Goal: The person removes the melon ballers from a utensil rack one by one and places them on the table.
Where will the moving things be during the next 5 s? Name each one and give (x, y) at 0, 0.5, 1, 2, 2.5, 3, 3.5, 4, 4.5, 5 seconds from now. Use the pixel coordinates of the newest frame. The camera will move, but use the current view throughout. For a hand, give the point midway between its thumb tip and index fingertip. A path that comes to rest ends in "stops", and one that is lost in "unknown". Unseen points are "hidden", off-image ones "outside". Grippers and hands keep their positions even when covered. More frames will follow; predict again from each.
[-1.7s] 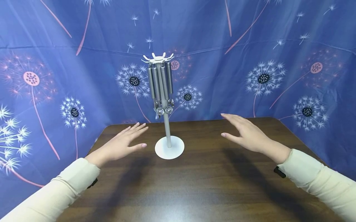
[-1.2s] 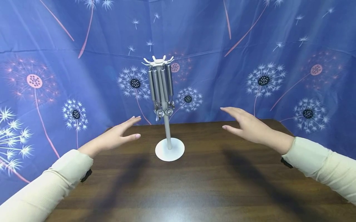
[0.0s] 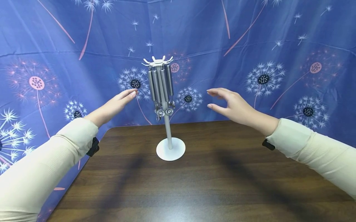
steel melon baller: (166, 89) (166, 89) (166, 89) (166, 89) (167, 89) (167, 89) (169, 88) (173, 84) (179, 88) (185, 94)
left hand: (138, 91) (138, 74) (142, 60) (154, 55) (155, 57) (152, 56) (151, 57) (151, 59) stops
right hand: (211, 99) (201, 95) (190, 92) (171, 89) (169, 89) (168, 89) (171, 87) (174, 84) (181, 87) (187, 92)

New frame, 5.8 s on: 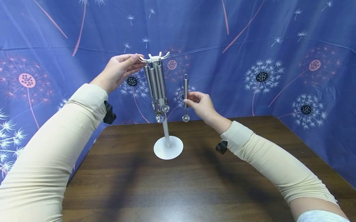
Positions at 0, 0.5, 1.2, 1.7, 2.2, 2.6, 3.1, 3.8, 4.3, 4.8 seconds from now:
steel melon baller: (186, 97) (188, 100) (191, 104) (192, 112) (193, 115) (192, 117) (192, 119) (194, 122) (194, 125) (193, 130)
right hand: (188, 97) (190, 100) (193, 104) (195, 110) (195, 114) (195, 116) (195, 118) (197, 121) (197, 123) (196, 128)

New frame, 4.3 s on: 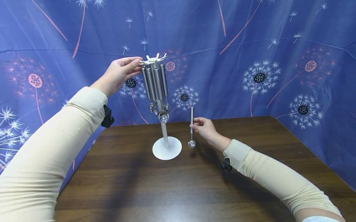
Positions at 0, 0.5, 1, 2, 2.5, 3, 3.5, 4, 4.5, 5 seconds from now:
steel melon baller: (192, 126) (191, 130) (191, 137) (189, 146) (189, 147) stops
right hand: (195, 123) (194, 128) (193, 133) (192, 144) (192, 146) (190, 147) (190, 148) (191, 148) (195, 135) (194, 113)

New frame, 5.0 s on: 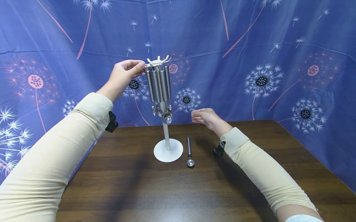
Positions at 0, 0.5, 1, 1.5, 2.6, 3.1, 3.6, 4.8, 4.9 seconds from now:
steel melon baller: hidden (169, 89) (169, 89) (169, 89) (172, 86) (174, 84) (179, 85) (186, 94) (187, 96)
right hand: (196, 114) (193, 104) (182, 89) (172, 82) (175, 81) (177, 79) (183, 81) (190, 91) (191, 92)

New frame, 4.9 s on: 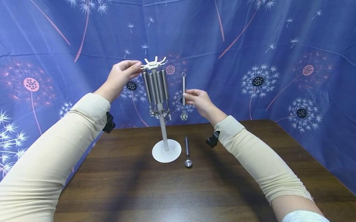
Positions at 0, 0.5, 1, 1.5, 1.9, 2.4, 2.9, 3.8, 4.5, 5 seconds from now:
steel melon baller: (184, 96) (188, 102) (190, 108) (191, 116) (192, 123) (193, 129) (194, 136) (194, 147) (194, 150) (193, 150)
right hand: (187, 92) (192, 98) (194, 105) (195, 113) (196, 119) (196, 126) (197, 132) (197, 144) (197, 147) (197, 148)

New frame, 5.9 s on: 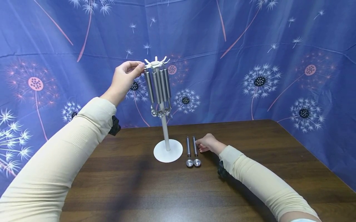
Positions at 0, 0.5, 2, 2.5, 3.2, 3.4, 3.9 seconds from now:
large steel melon baller: (169, 92) (169, 92) (169, 92) (167, 91) (173, 90) (175, 89) (181, 91)
right hand: (201, 144) (195, 131) (177, 85) (171, 83) (174, 82) (176, 81) (184, 83)

